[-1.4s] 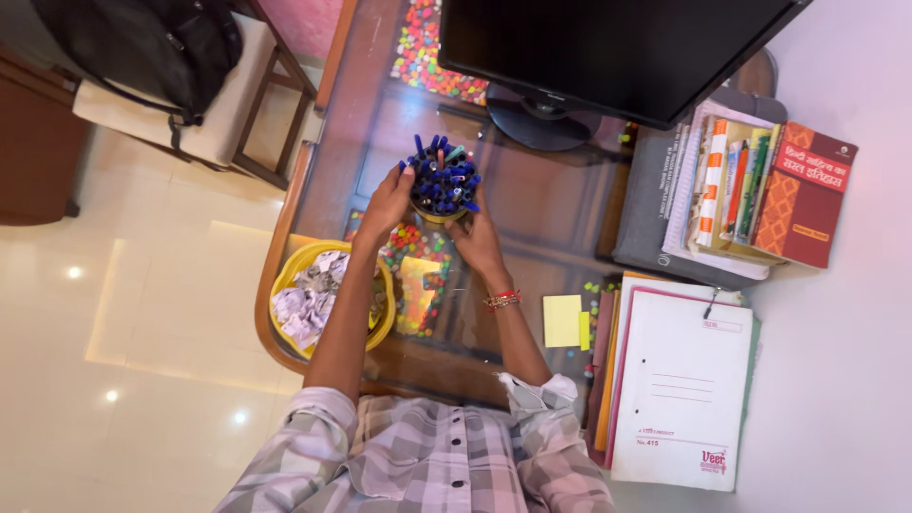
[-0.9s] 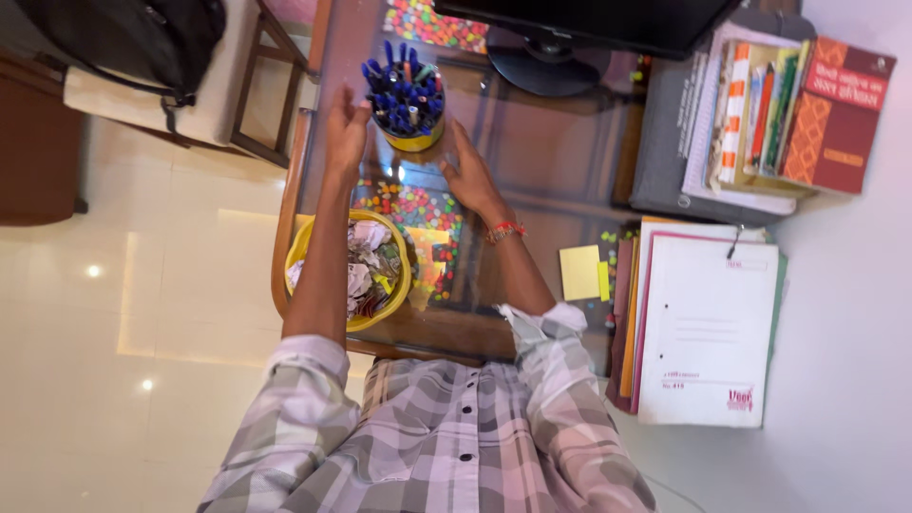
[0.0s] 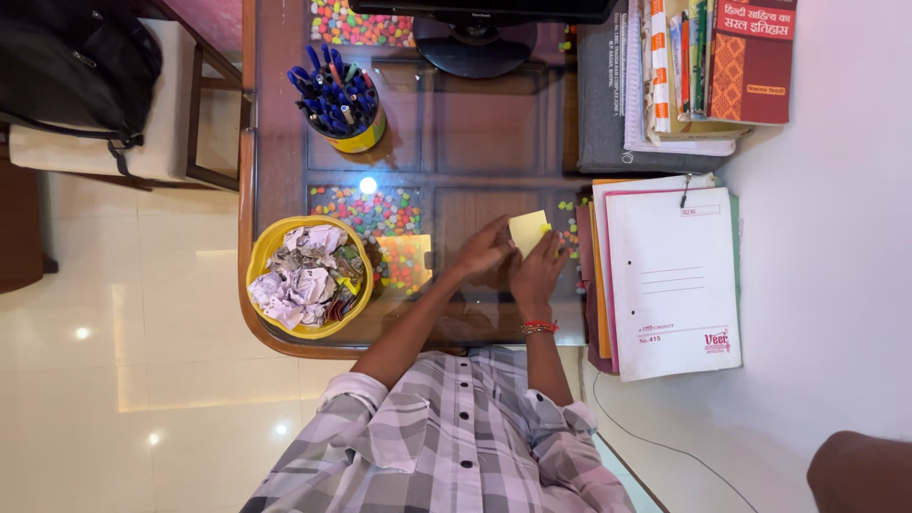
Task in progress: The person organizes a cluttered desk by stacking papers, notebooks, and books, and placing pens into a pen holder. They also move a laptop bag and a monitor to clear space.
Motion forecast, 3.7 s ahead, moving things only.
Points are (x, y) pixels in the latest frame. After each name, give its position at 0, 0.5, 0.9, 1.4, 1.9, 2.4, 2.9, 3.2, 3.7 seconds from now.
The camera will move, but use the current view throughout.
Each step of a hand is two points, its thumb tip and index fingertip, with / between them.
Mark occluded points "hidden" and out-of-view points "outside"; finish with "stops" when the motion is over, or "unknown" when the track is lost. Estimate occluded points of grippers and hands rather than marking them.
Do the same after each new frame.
yellow sticky notes: (530, 232) (516, 199) (529, 176) stops
yellow bowl of crumpled paper: (309, 276) (309, 276) (309, 276) (305, 276) (353, 275) (346, 282) stops
stack of file folders with white cover: (667, 279) (667, 279) (667, 279) (667, 279) (667, 279) (667, 279) (648, 277) (646, 272) (661, 277)
left hand: (508, 244)/(503, 217) (497, 209)/(492, 189) (493, 243)/(504, 206) (240, 248)/(230, 236) (312, 253)/(293, 235) (503, 260)/(501, 242) (594, 299)/(587, 274) (588, 278)/(585, 265) (565, 285)/(553, 230)
right hand: (517, 250)/(551, 231) (496, 226)/(515, 201) (507, 203)/(520, 172) (361, 290)/(363, 252) (405, 298)/(409, 266) (664, 307)/(689, 300) (656, 328)/(701, 335) (639, 328)/(670, 335) (594, 288)/(627, 274)

